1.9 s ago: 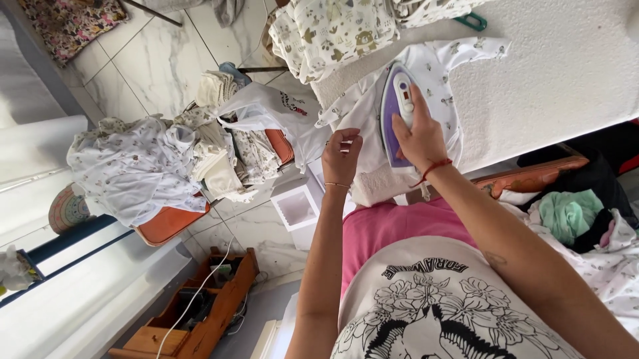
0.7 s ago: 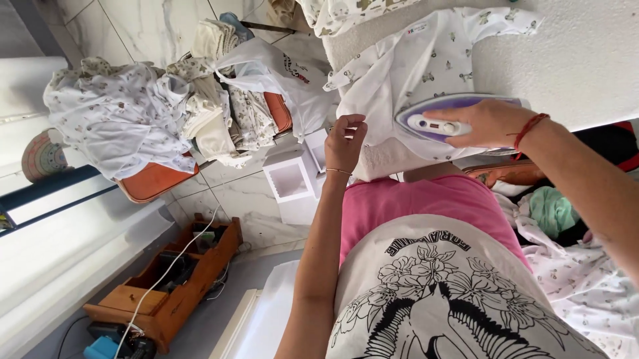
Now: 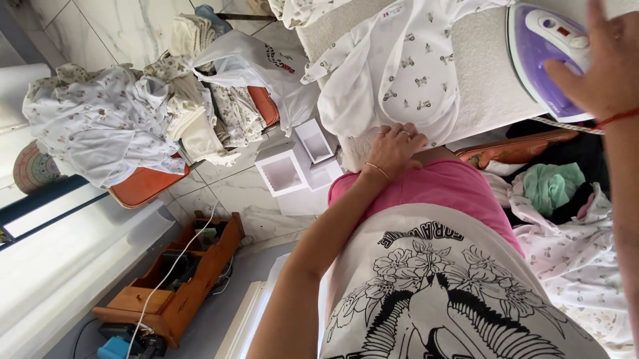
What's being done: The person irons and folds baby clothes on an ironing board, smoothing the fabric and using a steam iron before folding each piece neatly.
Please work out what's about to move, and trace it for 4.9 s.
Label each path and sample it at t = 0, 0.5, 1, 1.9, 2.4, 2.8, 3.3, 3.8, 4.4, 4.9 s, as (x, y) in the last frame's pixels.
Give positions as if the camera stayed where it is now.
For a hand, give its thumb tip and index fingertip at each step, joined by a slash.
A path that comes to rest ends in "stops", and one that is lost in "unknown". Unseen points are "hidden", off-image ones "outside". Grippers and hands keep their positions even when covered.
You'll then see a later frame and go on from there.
white printed wrap baby bodysuit: (395, 76) (391, 69) (419, 63) (423, 61) (423, 58) (424, 56) (421, 62) (423, 71) stops
left hand: (422, 163)/(419, 141) (325, 110)/(314, 111) (403, 116)/(393, 102) (415, 130)/(407, 127) (411, 127)/(404, 123) (411, 132)/(400, 127) (412, 136)/(411, 132) (415, 137)/(412, 140) (415, 135)/(408, 140) (413, 129)/(405, 129)
right hand: (556, 57)/(576, 14) (392, 118)/(395, 96) (498, 54)/(492, 46) (433, 123)/(433, 118) (430, 118)/(431, 116) (428, 118)/(439, 112) (434, 129)/(438, 113) (444, 133)/(446, 137) (448, 127)/(451, 137) (427, 114)/(432, 112)

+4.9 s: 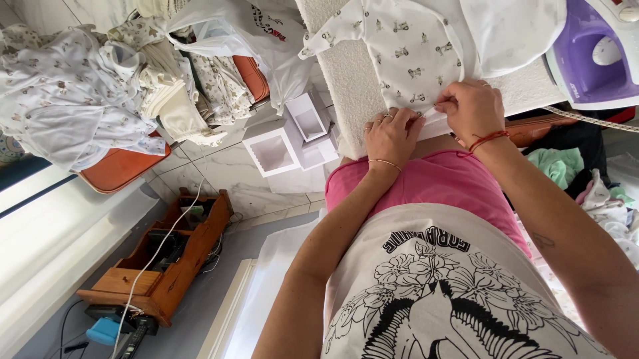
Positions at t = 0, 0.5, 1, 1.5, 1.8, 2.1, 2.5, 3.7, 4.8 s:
white printed wrap baby bodysuit: (433, 52) (436, 35) (430, 35) (450, 29) (458, 32) (457, 28) (459, 35) (480, 26) (487, 22)
left hand: (422, 122)/(413, 121) (416, 125)/(406, 121) (408, 126)/(402, 118) (437, 49)/(439, 23) (443, 30)/(446, 24) (448, 22)/(447, 16) (453, 8)/(457, 10) outside (482, 3)/outside
right hand: (436, 104)/(442, 102) (435, 109)/(438, 102) (418, 114)/(421, 109) (507, 17)/(502, 18) outside outside (481, 5)/outside outside outside

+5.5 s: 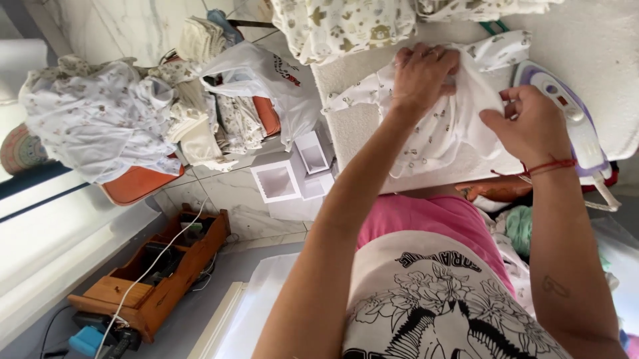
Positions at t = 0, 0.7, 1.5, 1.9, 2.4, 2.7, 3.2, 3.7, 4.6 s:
white printed wrap baby bodysuit: (447, 112) (402, 109) (398, 117) (400, 116) (396, 116) (394, 116) (406, 110) (400, 139) (390, 132)
left hand: (449, 88)/(446, 70) (352, 111)/(346, 110) (379, 113)/(380, 105) (383, 113)/(377, 108) (375, 113)/(368, 110) (370, 113)/(362, 118) (365, 96)/(352, 96) (337, 140)/(331, 121) (312, 167)/(315, 164)
right hand: (483, 113)/(500, 101) (402, 134)/(394, 129) (384, 113)/(386, 111) (386, 113)/(391, 105) (388, 108)/(382, 104) (388, 106)/(387, 111) (443, 55)/(440, 47) (495, 69)/(497, 63) (472, 160)/(495, 150)

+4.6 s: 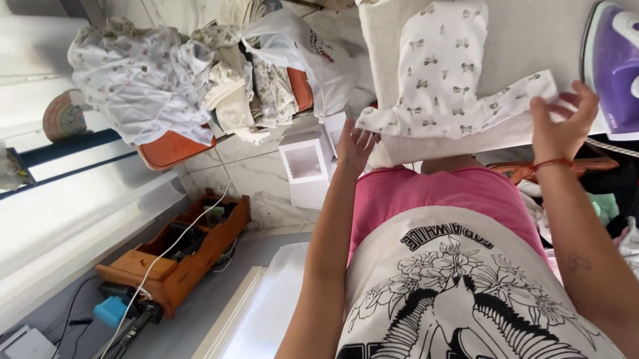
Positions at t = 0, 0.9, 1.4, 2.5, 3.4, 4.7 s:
left hand: (352, 123)/(353, 122) (361, 124)/(349, 112) (452, 136)/(465, 127) (381, 124)/(380, 125) (358, 107)/(347, 112) (377, 121)/(361, 112)
right hand: (538, 101)/(567, 86) (533, 103)/(544, 85) (526, 100)/(555, 95) (445, 136)/(447, 121) (397, 127)/(395, 119) (439, 103)/(428, 92)

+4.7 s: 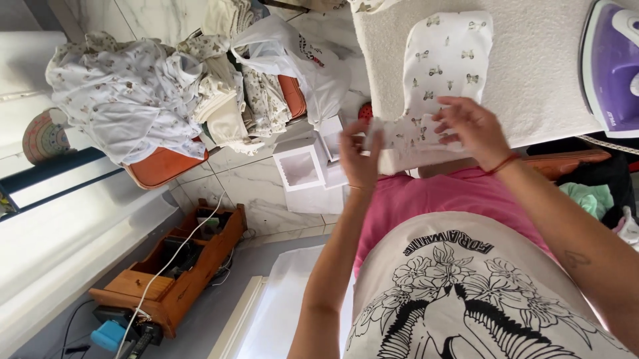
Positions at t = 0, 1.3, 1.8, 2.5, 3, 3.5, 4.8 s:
white printed wrap baby bodysuit: (443, 84) (448, 87) (448, 108) (446, 104) (438, 142) (449, 117) outside
left hand: (384, 134)/(367, 125) (418, 68)/(422, 51) (400, 88)/(422, 63) (410, 81)/(417, 69) (418, 152)/(413, 148) (420, 117)/(418, 118) outside
right hand: (447, 114)/(434, 102) (478, 50)/(489, 45) (472, 77)/(478, 59) (468, 87)/(475, 69) (459, 163)/(465, 150) (473, 123)/(482, 119) outside

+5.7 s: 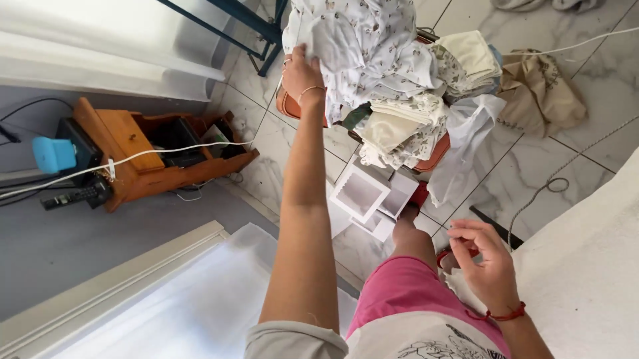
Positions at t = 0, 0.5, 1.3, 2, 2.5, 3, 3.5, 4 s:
white bow-print baby garment: (329, 45) (375, 103) (504, 320) outside outside outside outside (610, 354)
left hand: (319, 59)/(298, 48) (398, 180)/(410, 177) (479, 340)/(545, 297) outside outside outside (556, 331)/(551, 340) (517, 294)/(538, 293)
right hand: (456, 243)/(449, 238) (474, 158)/(424, 156) outside outside outside outside outside outside

